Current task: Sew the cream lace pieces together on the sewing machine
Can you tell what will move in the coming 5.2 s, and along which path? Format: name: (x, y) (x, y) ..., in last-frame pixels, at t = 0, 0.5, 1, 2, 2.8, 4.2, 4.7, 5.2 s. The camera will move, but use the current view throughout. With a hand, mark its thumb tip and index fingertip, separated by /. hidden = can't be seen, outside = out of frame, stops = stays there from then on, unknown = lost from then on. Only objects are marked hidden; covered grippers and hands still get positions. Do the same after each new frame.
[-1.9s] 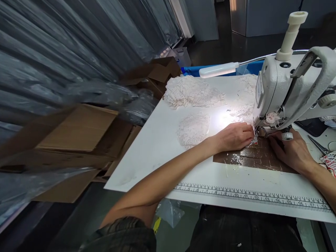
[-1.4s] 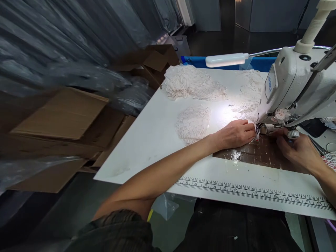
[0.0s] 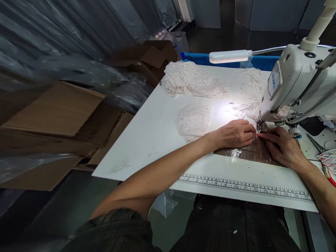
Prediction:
cream lace piece: (249, 119) (249, 116) (247, 116) (246, 109) (248, 114) stops
cream lace piece: (193, 121) (193, 121) (193, 121) (193, 121) (193, 121) (237, 162) (239, 162) (246, 175)
left hand: (255, 137)/(251, 137) (253, 138)/(251, 138) (251, 137)/(249, 135) (249, 125)/(254, 125) (258, 102)/(255, 100) (235, 150)/(233, 142) (241, 151)/(240, 152) (242, 155)/(242, 144)
right hand: (267, 140)/(257, 135) (264, 142)/(256, 135) (263, 142)/(256, 134) (292, 137)/(286, 127) (297, 141)/(294, 138) unknown

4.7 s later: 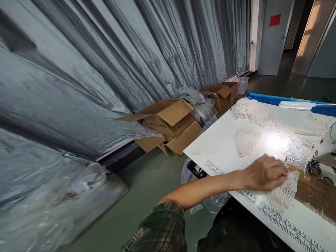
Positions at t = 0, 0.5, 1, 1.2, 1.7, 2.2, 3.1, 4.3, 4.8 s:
cream lace piece: (282, 191) (291, 206) (296, 190) (293, 192) (300, 189) (291, 181) (294, 172) (291, 171) (294, 170)
left hand: (287, 179)/(285, 181) (292, 181)/(292, 171) (300, 173)/(302, 173) (316, 192)/(318, 191) (318, 182)/(315, 180) (311, 169)/(305, 174) (301, 166)/(298, 165) (302, 187)/(303, 189) (302, 180)/(300, 181)

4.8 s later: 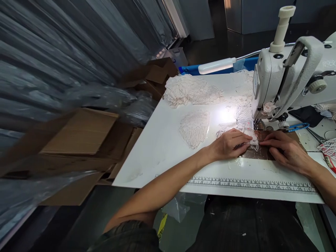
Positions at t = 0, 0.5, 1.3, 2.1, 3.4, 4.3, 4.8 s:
left hand: (249, 144)/(250, 144) (250, 143)/(251, 144) (251, 146)/(251, 146) (252, 143)/(248, 137) (251, 145)/(252, 134) stops
right hand: (270, 146)/(256, 145) (265, 150)/(254, 148) (273, 140)/(262, 136) (264, 149)/(252, 144) (263, 149)/(252, 144) stops

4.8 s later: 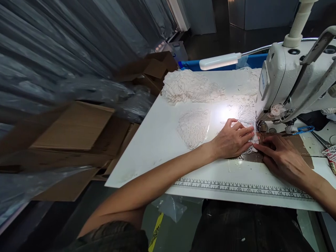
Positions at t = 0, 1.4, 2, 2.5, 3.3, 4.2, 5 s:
cream lace piece: (246, 138) (246, 136) (246, 134) (246, 132) (246, 128) (245, 127) (246, 121)
right hand: (264, 151)/(254, 144) (267, 145)/(256, 142) (267, 146)/(254, 140) (266, 145)/(255, 139) (267, 144)/(255, 138) (265, 145)/(255, 138) (273, 138)/(268, 131)

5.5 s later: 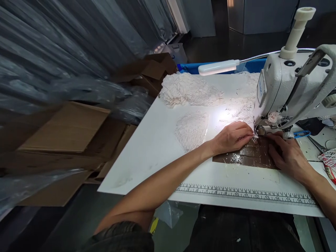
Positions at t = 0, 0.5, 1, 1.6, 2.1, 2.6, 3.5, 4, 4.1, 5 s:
cream lace piece: (245, 122) (245, 124) (245, 125) (244, 121) (245, 119) (247, 120) (245, 121) (243, 117) stops
blue thread snips: (300, 134) (300, 134) (296, 136) (279, 145) (266, 134) (297, 133) (285, 145) (264, 134) (262, 132) (257, 131)
left hand: (253, 135)/(252, 137) (252, 138)/(250, 142) (249, 139)/(252, 144) (255, 137)/(255, 125) (257, 134)/(253, 128) (258, 136)/(252, 131) (254, 134)/(254, 126) (252, 134)/(253, 124) (252, 134)/(253, 122) (249, 132)/(251, 117)
right hand: (269, 144)/(264, 137) (269, 144)/(263, 137) (294, 140)/(287, 130) (277, 150)/(278, 151) (264, 136)/(265, 138) (297, 135)/(293, 127) (278, 146)/(273, 142) (261, 134)/(264, 135) (259, 134)/(261, 135) (253, 131)/(260, 132)

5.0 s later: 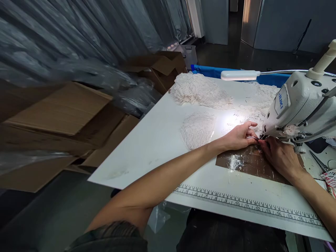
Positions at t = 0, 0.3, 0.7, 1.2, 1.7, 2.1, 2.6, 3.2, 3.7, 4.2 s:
cream lace piece: (252, 124) (252, 124) (253, 142) (252, 143) (255, 132) (253, 132) (254, 133) (254, 132) stops
blue thread snips: (264, 141) (264, 141) (303, 150) (309, 153) stops
left hand: (257, 141)/(259, 126) (257, 142)/(260, 125) (260, 139)/(251, 140) (260, 143)/(256, 144) (257, 144)/(255, 146) (257, 147)/(257, 150) (259, 148)/(259, 150) (259, 148)/(258, 151) (258, 152)/(256, 152) (256, 153)/(256, 148)
right hand: (261, 140)/(265, 142) (260, 141)/(262, 143) (296, 147)/(296, 143) (272, 154)/(261, 147) (273, 153)/(264, 148) (272, 155)/(261, 147) (275, 152)/(264, 144) (272, 157)/(261, 148) (269, 159)/(259, 149) (268, 157)/(259, 146)

